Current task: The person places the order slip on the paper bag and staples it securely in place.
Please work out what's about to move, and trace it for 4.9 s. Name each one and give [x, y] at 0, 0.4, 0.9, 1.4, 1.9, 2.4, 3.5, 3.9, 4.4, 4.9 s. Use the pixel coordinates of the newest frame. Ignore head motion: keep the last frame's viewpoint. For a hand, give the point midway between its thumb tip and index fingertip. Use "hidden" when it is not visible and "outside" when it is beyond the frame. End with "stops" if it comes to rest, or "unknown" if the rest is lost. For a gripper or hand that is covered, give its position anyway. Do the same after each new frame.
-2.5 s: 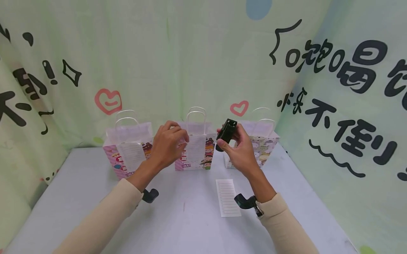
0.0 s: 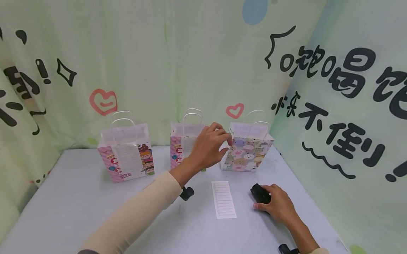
white order slip: [223, 199] [223, 199] [223, 199] [223, 199] [224, 200] [230, 196] [252, 166] [251, 159] [249, 155] [249, 154]
left hand: [234, 146] [241, 145] [247, 145] stops
right hand: [261, 195] [260, 196] [255, 190] [233, 191] [227, 195] [233, 191] [255, 165] [254, 155] [258, 158] [261, 187]

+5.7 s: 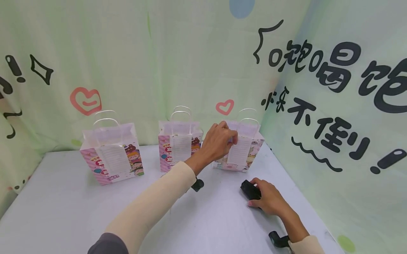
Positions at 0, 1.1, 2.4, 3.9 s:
black stapler: [252, 192] [257, 144] [247, 136] [262, 167]
right hand: [253, 192] [256, 145] [246, 137] [262, 165]

